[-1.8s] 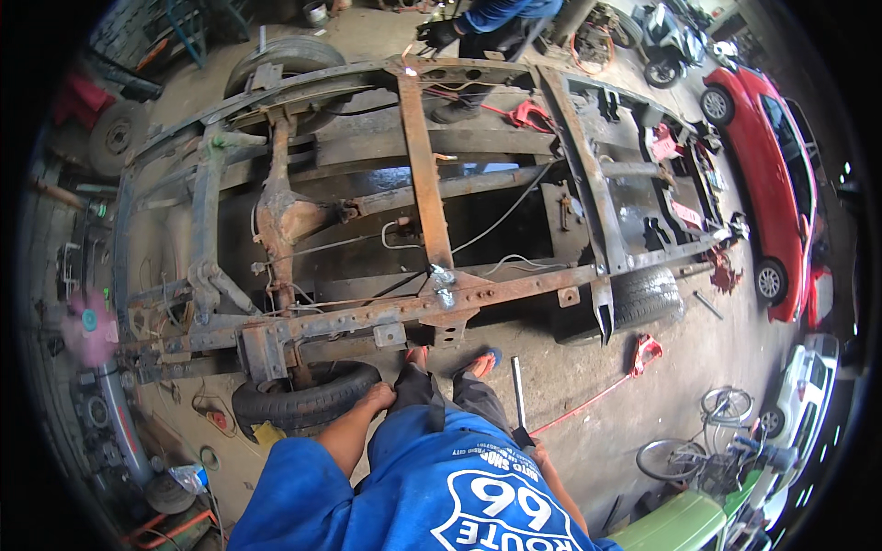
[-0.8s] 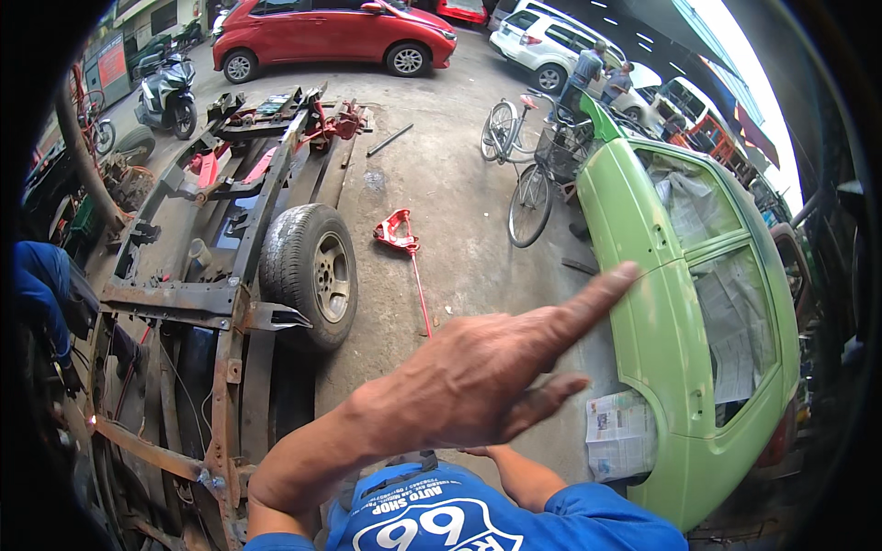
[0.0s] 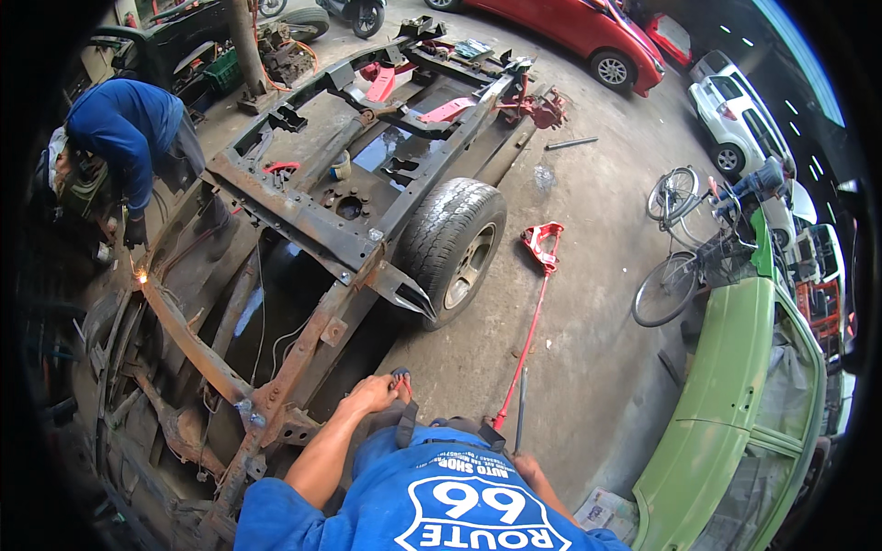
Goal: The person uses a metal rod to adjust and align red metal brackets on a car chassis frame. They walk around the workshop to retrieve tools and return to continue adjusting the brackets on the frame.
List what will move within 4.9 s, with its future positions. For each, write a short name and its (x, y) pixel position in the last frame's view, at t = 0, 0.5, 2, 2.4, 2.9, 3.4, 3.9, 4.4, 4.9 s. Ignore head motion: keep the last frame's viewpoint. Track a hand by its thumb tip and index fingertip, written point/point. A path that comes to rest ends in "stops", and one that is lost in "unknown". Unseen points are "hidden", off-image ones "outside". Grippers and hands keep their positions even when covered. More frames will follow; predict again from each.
long steel rod (socket breaker bar): (521, 420) (607, 345) (565, 120) (540, 100) (528, 70) (492, 84) (494, 95) (480, 88) (468, 83)
left hand: (397, 396)/(391, 384) (498, 348)/(496, 338) (506, 125)/(513, 140) (492, 119)/(499, 134) (473, 84)/(476, 96) (447, 78)/(440, 94) (462, 110)/(457, 118) (461, 122)/(457, 117) (460, 122)/(456, 117)
right hand: (506, 456)/(508, 463) (585, 342)/(580, 361) (622, 113)/(607, 115) (581, 79)/(569, 87) (567, 50)/(551, 62) (531, 80)/(528, 85) (515, 74)/(508, 77) (480, 59)/(480, 65) (458, 49)/(463, 56)

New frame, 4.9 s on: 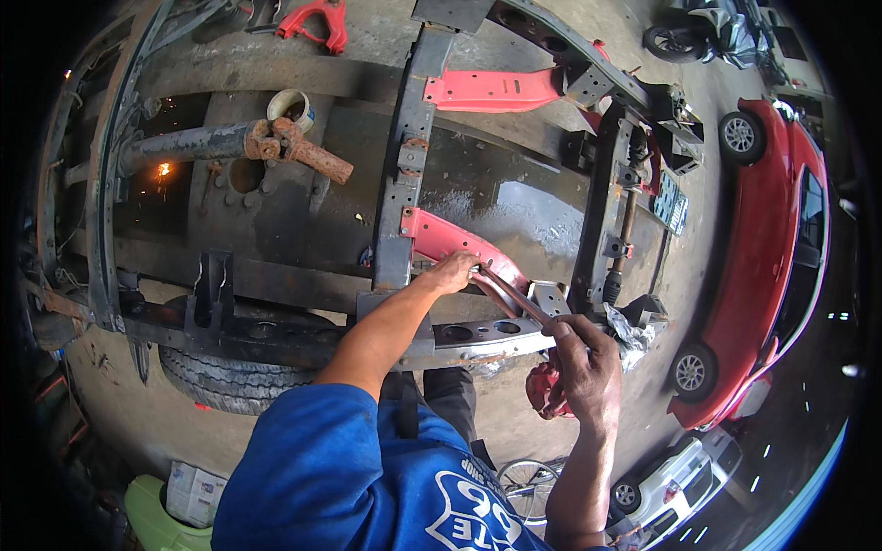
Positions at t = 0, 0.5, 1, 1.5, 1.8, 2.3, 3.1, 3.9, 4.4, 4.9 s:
long steel rod (socket breaker bar): (524, 303) (539, 263) (545, 270) (536, 223) (523, 192) (534, 283) (508, 343) (495, 359) (512, 353) (499, 352)
left hand: (471, 275)/(482, 262) (465, 277)/(477, 260) (465, 280)/(479, 264) (458, 281)/(473, 264) (458, 276)/(468, 264) (453, 282)/(462, 273) (448, 279)/(457, 266) (446, 276)/(441, 267) (436, 268)/(435, 260) (433, 268)/(432, 258)
right hand: (564, 322)/(550, 329) (582, 220)/(569, 259) (618, 228)/(599, 266) (587, 148)/(578, 181) (552, 108)/(554, 127) (571, 264)/(570, 272) (524, 388)/(529, 382) (498, 422)/(501, 412) (518, 422)/(526, 403) (501, 410)/(507, 409)

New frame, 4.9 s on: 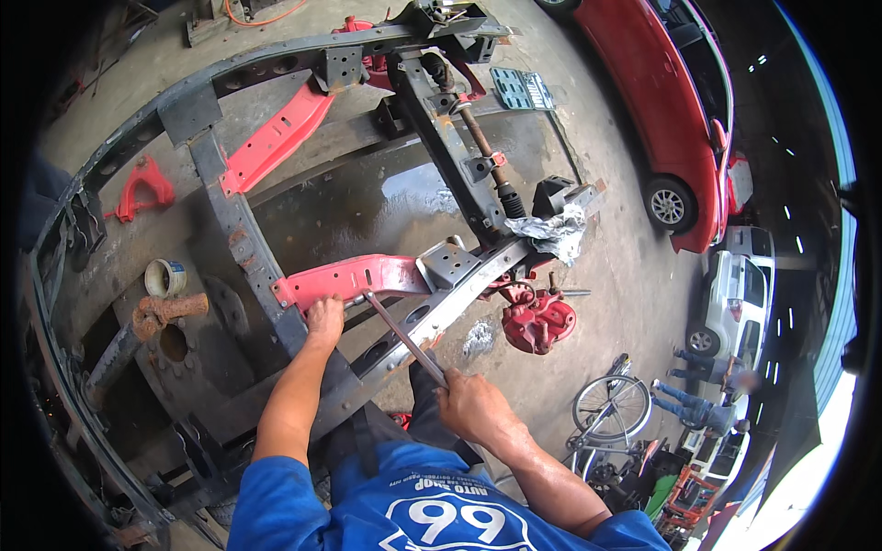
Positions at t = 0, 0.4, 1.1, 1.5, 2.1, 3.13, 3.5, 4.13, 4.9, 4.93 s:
long steel rod (socket breaker bar): (411, 344) (402, 342) (531, 337) (545, 303) (552, 303) (564, 318) stops
left hand: (340, 310)/(334, 303) (338, 303)/(329, 297) (462, 296)/(455, 285) (480, 275)/(478, 265) (468, 272)/(458, 247) (576, 341)/(579, 329) (562, 346)/(555, 338) (623, 287)/(619, 284) (640, 292)/(633, 291) (639, 292)/(632, 292)
right hand: (444, 394)/(455, 388) (440, 405)/(445, 389) (542, 392)/(547, 391) (542, 349)/(547, 348) (540, 354)/(548, 348) (529, 448)/(522, 447) (576, 438)/(570, 436) (621, 401)/(613, 401) (660, 320)/(657, 322) (663, 315)/(660, 317)

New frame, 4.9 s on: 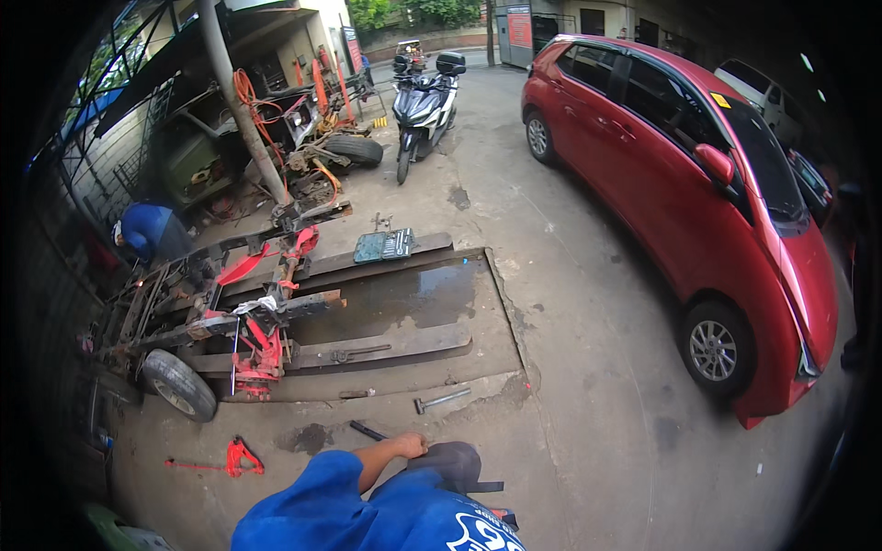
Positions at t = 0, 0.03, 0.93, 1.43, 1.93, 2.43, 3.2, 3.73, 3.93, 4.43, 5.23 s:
left hand: (424, 453)/(420, 450) (423, 453)/(418, 451) (491, 313)/(485, 316) (509, 291)/(507, 297) (490, 188)/(488, 192) (480, 170)/(480, 174) (469, 117)/(469, 119) (468, 115)/(468, 117) (470, 105)/(469, 108) (471, 89)/(471, 91) (456, 78)/(455, 81)
right hand: (574, 550)/outside (589, 544)/(588, 547) (608, 416)/(605, 421) (625, 225)/(625, 230) (583, 212)/(582, 218) (543, 139)/(544, 143) (523, 134)/(524, 137) (509, 87)/(509, 90) (514, 98)/(515, 101) (511, 88)/(512, 90) (490, 83)/(491, 85)

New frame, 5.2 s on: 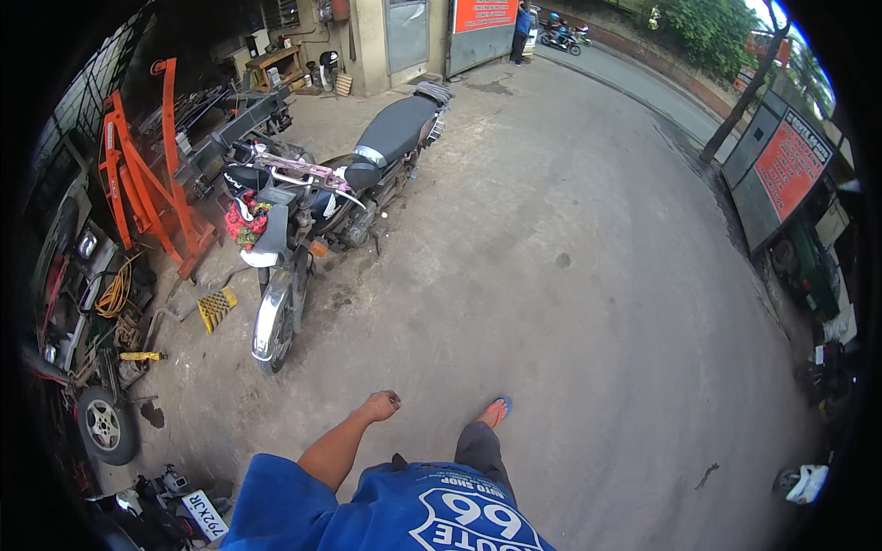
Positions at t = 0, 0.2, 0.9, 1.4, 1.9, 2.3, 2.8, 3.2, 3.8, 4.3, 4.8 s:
left hand: (397, 408)/(394, 406) (427, 360)/(423, 362) (452, 213)/(449, 219) (472, 143)/(469, 148) (451, 94)/(449, 97) (419, 128)/(421, 132) (375, 104)/(376, 107) (334, 95)/(335, 97) (300, 93)/(300, 96) (252, 97)/(253, 99) (243, 97)/(243, 100)
right hand: (484, 530)/(481, 532) (560, 445)/(558, 448) (566, 267)/(565, 273) (555, 126)/(555, 129) (516, 126)/(517, 131) (473, 89)/(474, 93) (407, 68)/(407, 71) (382, 75)/(385, 78) (311, 65)/(312, 67) (296, 73)/(299, 74) (251, 71)/(253, 73)

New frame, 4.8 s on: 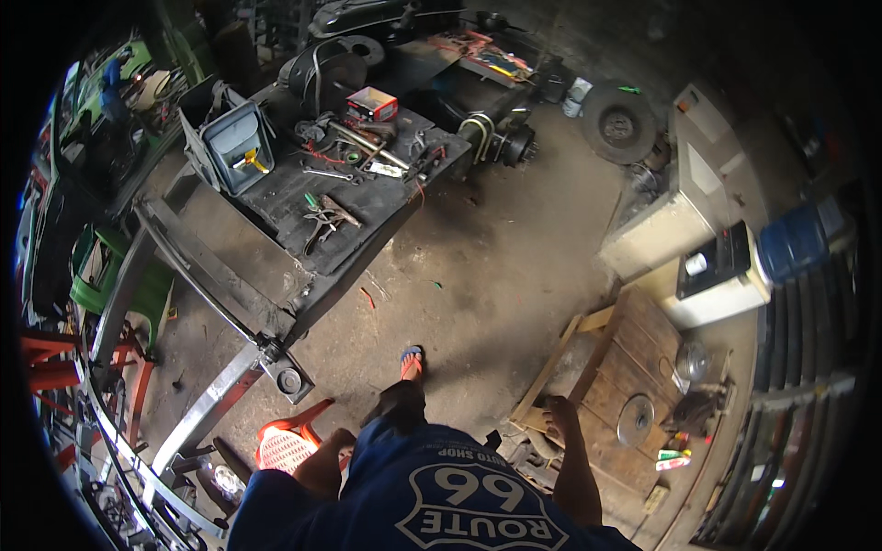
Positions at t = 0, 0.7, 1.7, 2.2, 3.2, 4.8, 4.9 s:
dark-handled pliers: (420, 165) (420, 165) (417, 149) (365, 202) (344, 200) stops
small silver wrench: (418, 143) (418, 143) (414, 149) (389, 162) (335, 193) stops
left hand: (360, 446)/(356, 444) (430, 198)/(426, 190) (425, 163)/(405, 163) (344, 180)/(327, 187) (414, 180)/(401, 160) (368, 197)/(357, 197) (393, 185)/(382, 193)
right hand: (548, 400)/(546, 401) (568, 269)/(562, 267) (558, 192)/(554, 196) (521, 166)/(520, 170) (524, 178)/(524, 182) stops

